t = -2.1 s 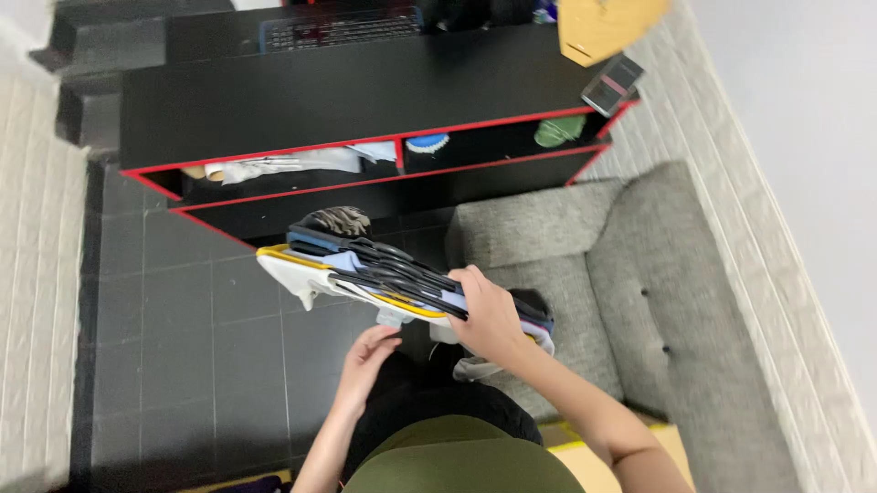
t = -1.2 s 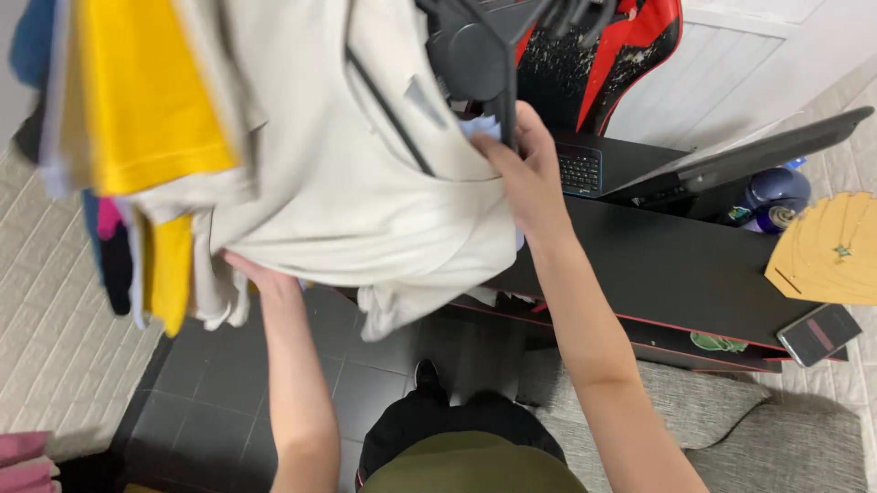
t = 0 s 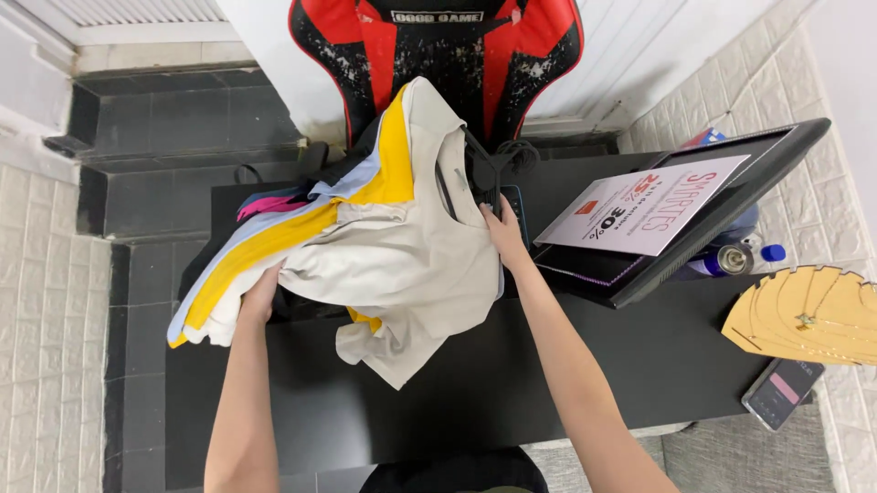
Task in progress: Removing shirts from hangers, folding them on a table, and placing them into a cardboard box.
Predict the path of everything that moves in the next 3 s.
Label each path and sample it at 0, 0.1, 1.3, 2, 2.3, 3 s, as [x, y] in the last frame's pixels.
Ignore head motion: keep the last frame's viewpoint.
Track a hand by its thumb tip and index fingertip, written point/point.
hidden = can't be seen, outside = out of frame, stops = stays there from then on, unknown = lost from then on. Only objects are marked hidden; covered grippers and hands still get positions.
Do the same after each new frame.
bunch of colorful shirts on hangers: [349, 219] [357, 215] [358, 245] stops
white T-shirt: [400, 260] [406, 256] [408, 261] outside outside outside
black plastic hanger: [474, 178] [479, 175] [425, 186] outside outside outside
left hand: [290, 254]/[289, 271] [311, 253]/[300, 270] [330, 279]/[290, 248] outside outside outside
right hand: [480, 203]/[492, 189] [483, 197]/[496, 185] [448, 210]/[445, 195] outside outside outside

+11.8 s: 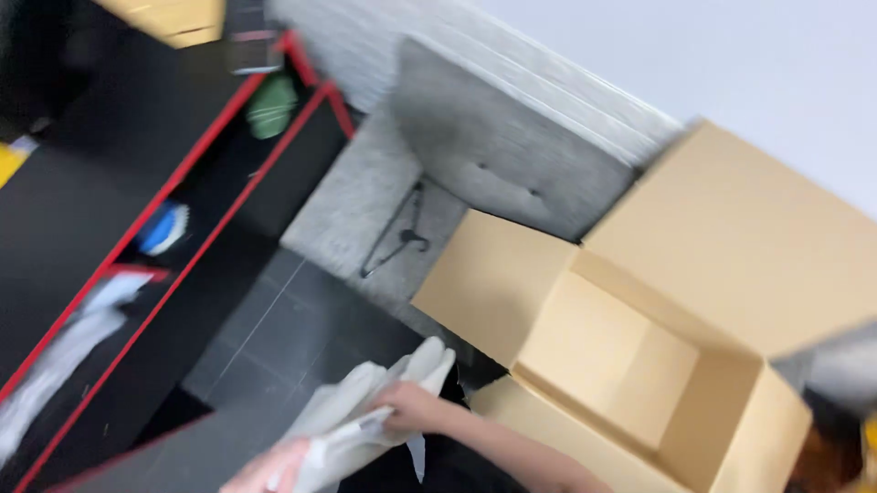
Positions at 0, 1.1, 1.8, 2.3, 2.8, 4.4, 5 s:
white T-shirt: [356, 425] outside outside outside outside outside [7, 205]
left hand: [274, 466]/[289, 453] outside outside outside outside unknown
right hand: [378, 424]/[367, 415] [5, 357]/outside outside outside outside [85, 208]/[98, 186] [77, 189]/[73, 155]

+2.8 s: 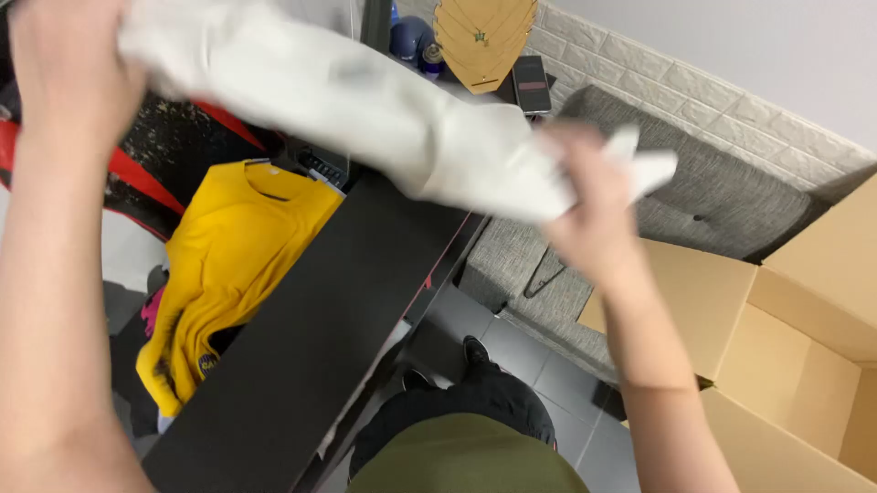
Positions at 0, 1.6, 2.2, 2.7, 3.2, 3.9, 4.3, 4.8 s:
white T-shirt: [377, 116] [340, 251] [374, 214] [334, 288] [337, 298] [325, 312] [327, 322] [315, 316]
right hand: [525, 183]/[532, 142] [430, 217]/[434, 199] [425, 201]/[416, 175] [439, 210]/[426, 182] [446, 214]/[431, 190] [381, 207]/[373, 179] [371, 194]/[365, 170] [376, 246]/[360, 221]

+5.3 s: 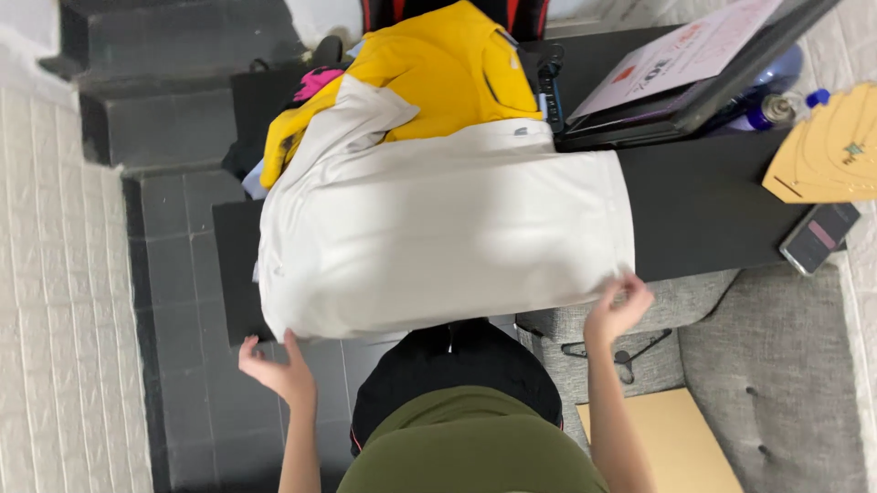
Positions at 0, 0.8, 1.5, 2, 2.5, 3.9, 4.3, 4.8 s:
white T-shirt: [438, 236] [439, 237] [447, 262] [448, 256] [443, 223] [443, 224] [440, 225] [433, 223]
left hand: [289, 334]/[253, 338] [363, 342]/[334, 326] [371, 450]/[355, 439] [229, 337]/[243, 314] [249, 216]/[250, 213] [286, 291]/[276, 303] [288, 289]/[273, 296] [284, 305]/[266, 303]
right hand: [614, 278]/[622, 273] [606, 310]/[603, 305] [624, 346]/[627, 324] [668, 272]/[661, 266] [628, 218]/[643, 207] [611, 216]/[615, 214] [604, 228]/[616, 209] [475, 239]/[471, 218]

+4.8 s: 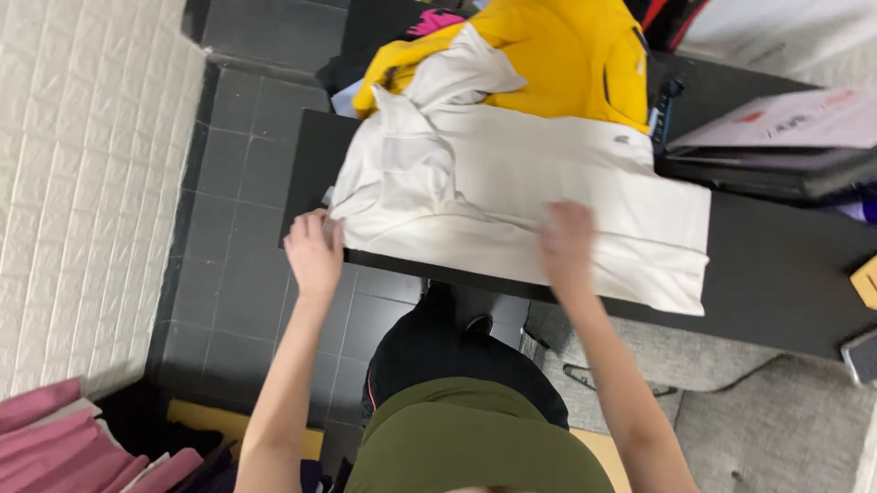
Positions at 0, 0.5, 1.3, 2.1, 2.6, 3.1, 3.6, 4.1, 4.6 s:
white T-shirt: [507, 199] [502, 194] [497, 188] [511, 199] [517, 200] [520, 209] [526, 210] [516, 217] [537, 202]
left hand: [340, 227]/[326, 218] [328, 219]/[327, 221] [341, 224]/[332, 217] [333, 239]/[331, 237] [362, 251]/[370, 235] [358, 269]/[358, 255] [482, 114]/[448, 55] [431, 86]/[420, 81] [385, 80]/[376, 65]
right hand: [544, 228]/[549, 207] [457, 113]/[462, 97] [424, 99]/[420, 100] [525, 278]/[511, 268] [610, 307]/[607, 286] [639, 317]/[636, 308] [632, 153]/[647, 137] [635, 156]/[641, 143] [728, 186]/[728, 159]

